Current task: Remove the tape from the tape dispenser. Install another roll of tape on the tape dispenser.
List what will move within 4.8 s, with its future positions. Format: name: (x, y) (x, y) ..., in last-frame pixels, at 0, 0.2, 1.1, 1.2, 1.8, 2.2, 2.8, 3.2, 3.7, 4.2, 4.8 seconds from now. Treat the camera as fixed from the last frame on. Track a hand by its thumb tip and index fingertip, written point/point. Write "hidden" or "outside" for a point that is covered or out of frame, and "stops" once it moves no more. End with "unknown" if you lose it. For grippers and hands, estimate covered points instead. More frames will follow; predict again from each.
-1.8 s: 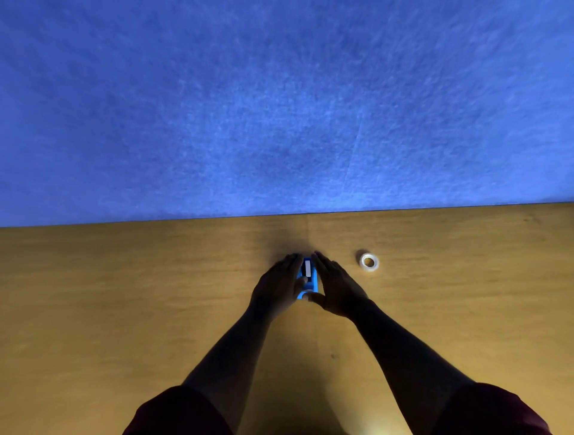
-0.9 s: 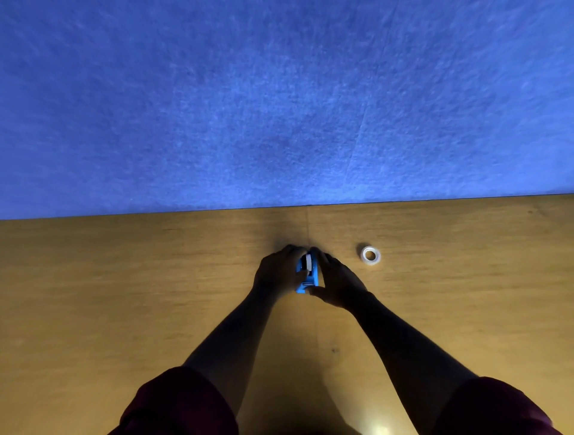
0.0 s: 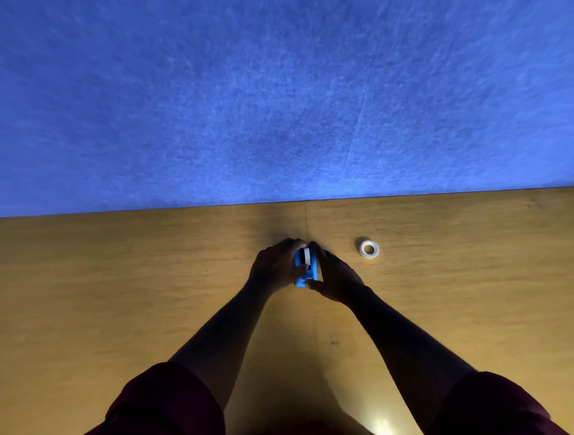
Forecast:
thin white tape roll: (307, 257) (306, 259) (314, 265) (314, 264) (306, 261) (314, 232) (306, 224) stops
black dispenser spindle: hidden hidden (309, 264) (307, 264) (301, 262) (299, 255) (296, 257) (295, 259) (297, 258) (310, 261) (309, 260)
left hand: (308, 264)/(305, 241) (306, 266)/(303, 243) (308, 269)/(308, 255) (308, 268)/(308, 255) (302, 265)/(300, 254) (296, 261)/(293, 252) (293, 261)/(290, 250) (293, 262)/(289, 252) (295, 263)/(293, 253) (308, 266)/(306, 256) (306, 265)/(304, 255)
right hand: (306, 285)/(313, 241) (308, 282)/(322, 244) (313, 269)/(312, 260) (311, 268)/(310, 258) (305, 266)/(304, 256) (311, 240)/(314, 225) (307, 234)/(305, 218) (308, 238)/(304, 219) (344, 250)/(344, 220) (368, 269)/(374, 237) (363, 259)/(365, 239)

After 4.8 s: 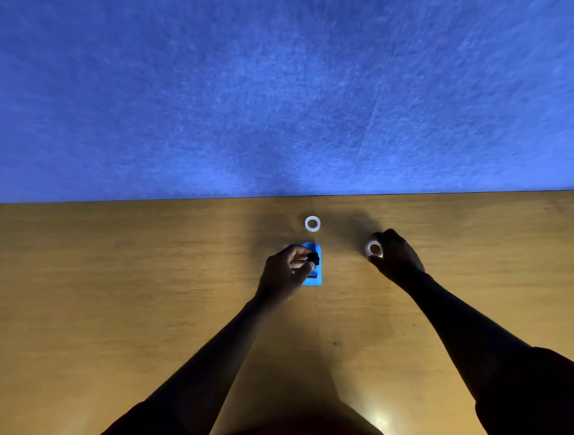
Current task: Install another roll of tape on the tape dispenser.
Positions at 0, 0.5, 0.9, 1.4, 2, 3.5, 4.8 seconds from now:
thicker translucent tape roll: (374, 249) (327, 250) (316, 252) (313, 252) (308, 256) (315, 249) (310, 250)
black dispenser spindle: (313, 258) (309, 250) (307, 250) (306, 249) (302, 254) hidden hidden
left hand: (310, 264)/(309, 253) (306, 255)/(305, 245) (305, 256)/(304, 246) (307, 256)/(307, 245) (304, 260)/(303, 252) (309, 268)/(306, 230) (313, 261)/(310, 234)
right hand: (369, 259)/(372, 238) (326, 264)/(325, 237) (315, 264)/(315, 238) (312, 263)/(313, 238) (309, 269)/(307, 244) (313, 261)/(316, 232) (322, 289)/(334, 246)

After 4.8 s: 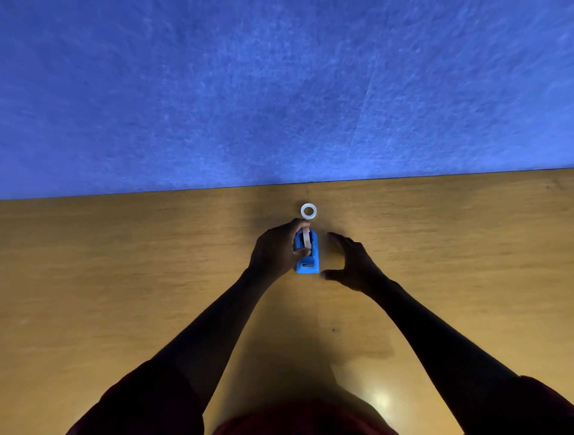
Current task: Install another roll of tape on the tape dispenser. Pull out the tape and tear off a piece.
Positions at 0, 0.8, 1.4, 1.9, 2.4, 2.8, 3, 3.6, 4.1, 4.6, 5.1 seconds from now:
left hand: (310, 250)/(306, 222) (309, 249)/(306, 228) (310, 255)/(307, 230) (309, 256)/(305, 221) (311, 248)/(307, 222) (313, 249)/(303, 220) (312, 270)/(299, 226) (310, 245)/(306, 224) (311, 250)/(305, 231) stops
right hand: (320, 277)/(332, 233) (311, 272)/(317, 229) (312, 272)/(318, 228) (312, 273)/(318, 229) (312, 273)/(317, 229) (312, 273)/(317, 229) (310, 272)/(316, 228) (314, 241)/(313, 233) (311, 240)/(309, 234) stops

